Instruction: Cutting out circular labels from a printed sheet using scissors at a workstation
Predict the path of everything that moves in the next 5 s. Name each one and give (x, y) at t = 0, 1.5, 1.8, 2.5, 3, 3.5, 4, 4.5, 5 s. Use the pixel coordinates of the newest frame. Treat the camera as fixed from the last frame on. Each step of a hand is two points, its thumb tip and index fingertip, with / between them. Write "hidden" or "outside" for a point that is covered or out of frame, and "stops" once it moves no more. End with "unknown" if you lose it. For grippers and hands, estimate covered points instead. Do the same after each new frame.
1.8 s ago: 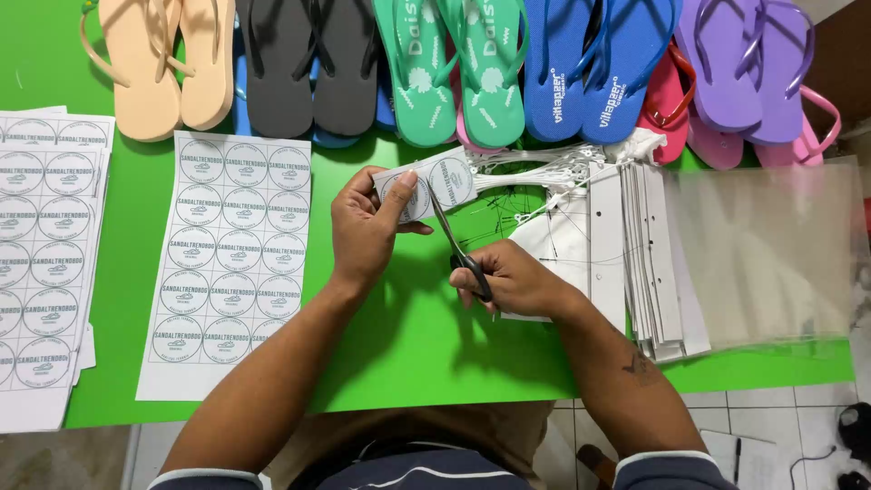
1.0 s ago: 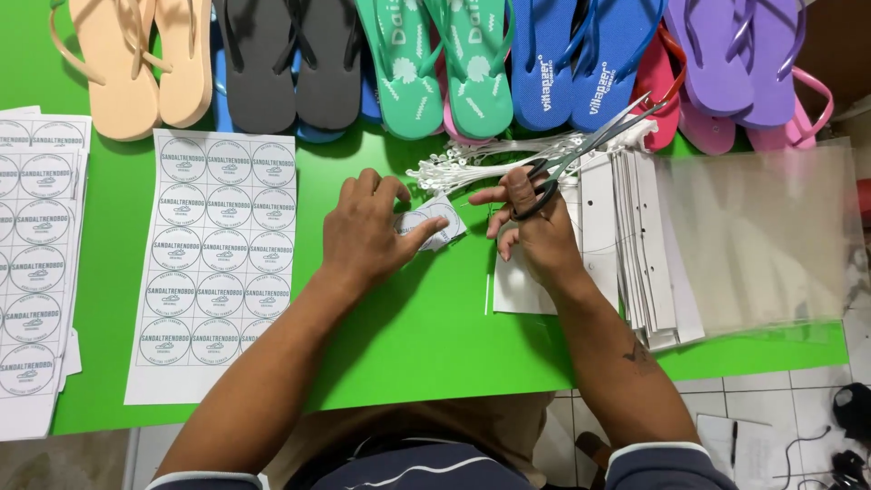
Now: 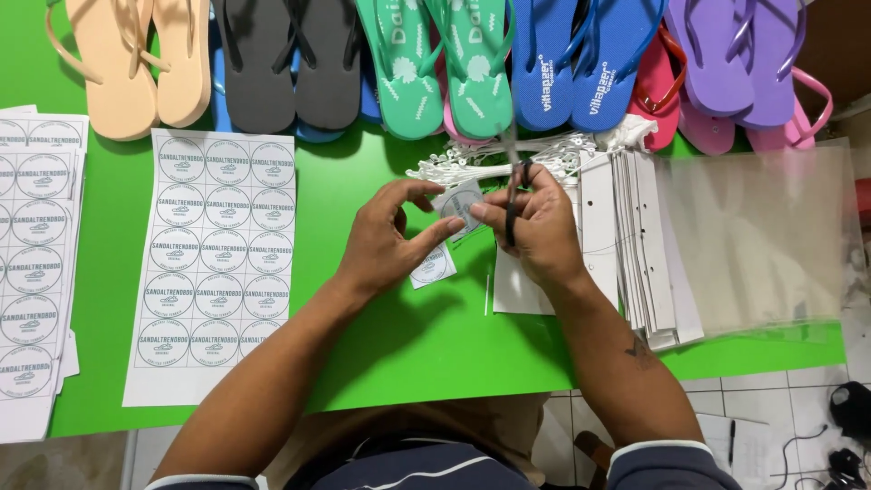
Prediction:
black-handled scissors: (513, 180) (466, 223) (449, 242) (448, 240) (447, 240) (447, 239) (444, 237) stops
square paper label with round logo: (460, 208) (389, 165) (396, 172) stops
left hand: (461, 220)/(443, 188) (398, 167)/(397, 178) (401, 171)/(400, 180) (407, 173)/(404, 185) (408, 174)/(405, 186) (407, 174)/(404, 186) (406, 171)/(406, 182) stops
right hand: (475, 206)/(512, 185) (447, 243)/(448, 269) (433, 267)/(438, 289) (430, 262)/(440, 290) (429, 262)/(439, 289) (429, 262)/(441, 291) (426, 263)/(442, 291) stops

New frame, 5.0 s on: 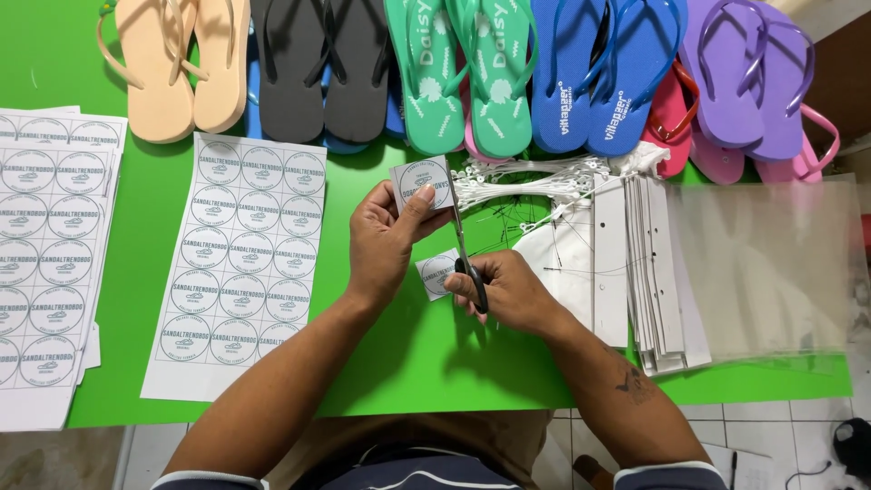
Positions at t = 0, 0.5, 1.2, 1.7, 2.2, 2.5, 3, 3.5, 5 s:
black-handled scissors: (461, 245) (455, 251) (456, 250) (456, 250) (457, 250) (457, 249) (503, 221) (553, 220) (553, 218)
square paper label with round logo: (423, 186) (413, 195) (415, 199) (417, 199) (417, 200) (417, 201) (417, 199) (458, 228) (463, 210)
left hand: (428, 184)/(424, 192) (421, 181)/(422, 191) (425, 185)/(425, 193) (428, 188)/(427, 193) (427, 187)/(426, 194) (426, 187)/(426, 193) (429, 185)/(428, 192) (479, 239)/(469, 231) (470, 221)/(462, 222)
right hand: (440, 277)/(459, 304) (436, 284)/(457, 307) (435, 283)/(456, 308) (436, 281)/(455, 306) (435, 281)/(456, 306) (435, 281)/(456, 306) (481, 237)/(460, 259) (491, 230)/(491, 227) (487, 235)/(494, 236)

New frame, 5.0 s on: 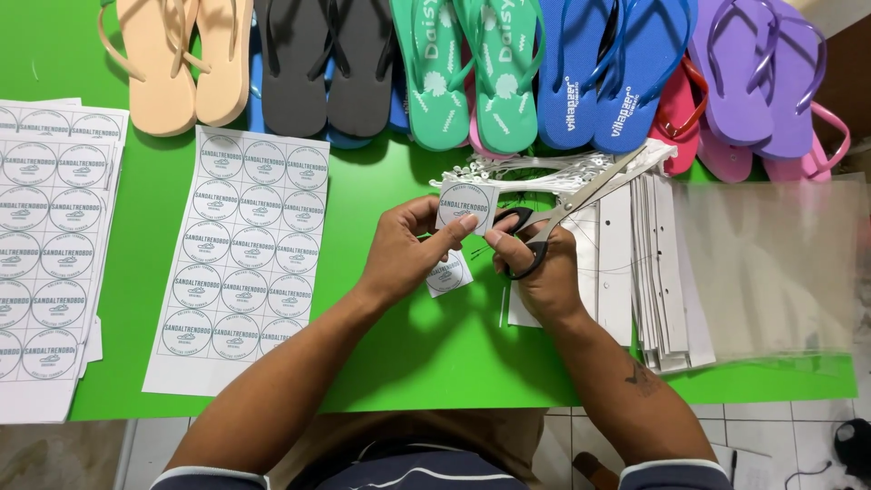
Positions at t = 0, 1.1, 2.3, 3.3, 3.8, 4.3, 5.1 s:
black-handled scissors: (558, 215) (464, 253) (464, 249) (462, 247) (462, 244) (458, 246) (455, 248)
square paper label with round logo: (467, 207) (428, 180) (431, 183) (428, 180) (426, 181) (418, 186) (417, 193)
left hand: (474, 218)/(466, 219) (436, 184)/(432, 194) (440, 185)/(433, 195) (437, 182)/(433, 192) (436, 181)/(432, 193) (427, 173)/(427, 181) (428, 180)/(426, 188)
right hand: (490, 232)/(498, 233) (447, 281)/(459, 303) (447, 277)/(454, 302) (441, 278)/(456, 303) (442, 277)/(458, 304) (437, 281)/(456, 304) (437, 284)/(455, 305)

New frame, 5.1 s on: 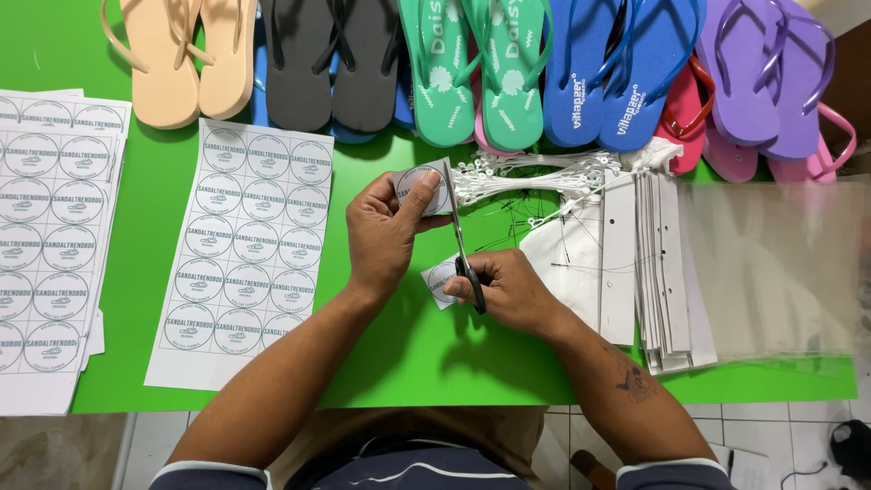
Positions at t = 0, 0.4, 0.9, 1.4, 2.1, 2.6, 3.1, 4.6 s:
black-handled scissors: (460, 245) (461, 245) (461, 245) (535, 215) (575, 227) (485, 237) (471, 251) (470, 248)
square paper label with round logo: (422, 189) (423, 190) (426, 191) (443, 214) (471, 210) (434, 180) stops
left hand: (434, 176)/(431, 184) (435, 177)/(432, 186) (439, 177)/(437, 186) (460, 206)/(451, 191) (488, 216)/(475, 211) (450, 183)/(440, 189) stops
right hand: (441, 281)/(459, 302) (441, 279)/(460, 300) (440, 278)/(460, 299) (487, 239)/(482, 230) (496, 224)/(526, 211) (467, 260)/(459, 279) (455, 275)/(460, 297) (452, 273)/(465, 299)

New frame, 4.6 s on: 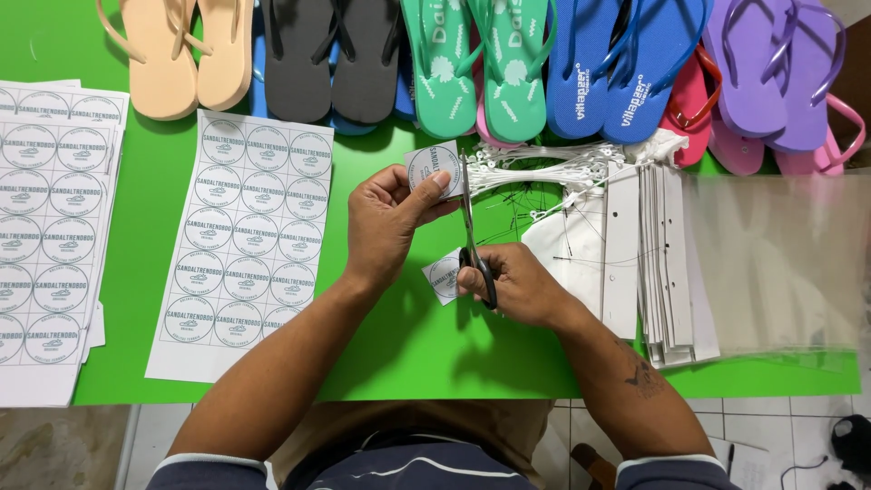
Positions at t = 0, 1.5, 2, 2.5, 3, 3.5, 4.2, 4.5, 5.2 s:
black-handled scissors: (471, 241) (567, 211) (568, 208) (572, 206) (564, 208) (562, 214) (481, 239) stops
square paper label with round logo: (435, 171) (470, 228) (482, 204) (480, 207) (476, 212) (469, 218) (448, 211) (448, 210) (442, 203)
left hand: (446, 173)/(435, 184) (482, 235)/(477, 219) (464, 186)/(453, 176) (475, 215)/(466, 216) (470, 199)/(462, 198) (478, 206)/(472, 205) (461, 193)/(448, 192) (460, 193)/(448, 197) (455, 182)/(440, 189)
right hand: (453, 267)/(465, 292) (494, 216)/(530, 200) (498, 214)/(532, 201) (500, 211)/(533, 197) (488, 220)/(521, 203) (484, 223)/(517, 206) (463, 266)/(461, 286) (459, 269)/(459, 293) (455, 274)/(466, 298)

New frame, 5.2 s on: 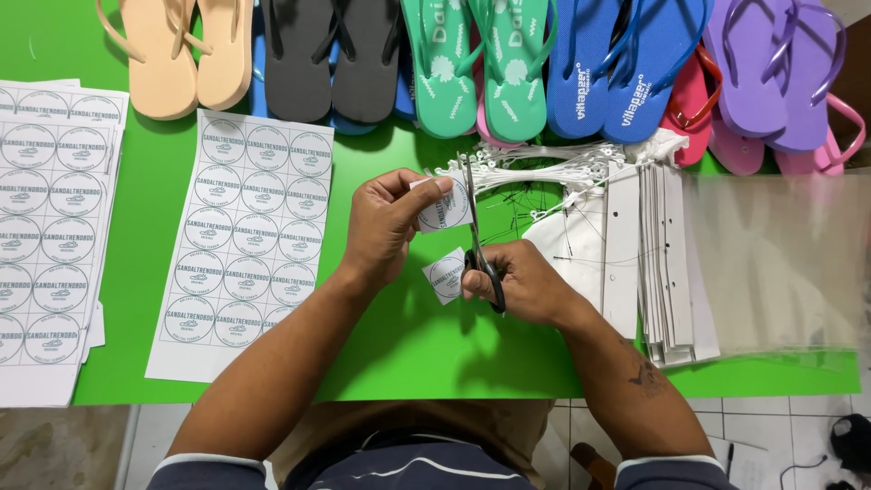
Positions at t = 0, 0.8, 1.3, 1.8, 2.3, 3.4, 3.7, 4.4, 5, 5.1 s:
black-handled scissors: (476, 244) (476, 242) (476, 242) (481, 234) (540, 201) (549, 209) (557, 205) (562, 204) (571, 198) (575, 197)
square paper label with round logo: (442, 203) (442, 203) (442, 201) (442, 200) (441, 183) (472, 229) (477, 209) (390, 169) stops
left hand: (455, 181)/(441, 189) (454, 181)/(442, 189) (454, 182)/(442, 188) (453, 181)/(441, 186) (443, 165)/(437, 169) (475, 214)/(479, 195) (476, 218)/(471, 204) (392, 175)/(374, 152) (481, 279)/(438, 232) (464, 301)/(441, 241)
right hand: (455, 274)/(466, 298) (455, 271)/(468, 299) (454, 271)/(471, 299) (456, 260)/(472, 292) (523, 211)/(491, 248) (477, 226)/(489, 222) (489, 221)/(500, 223) (490, 217)/(494, 220) (504, 201)/(509, 208) (507, 199)/(512, 205)

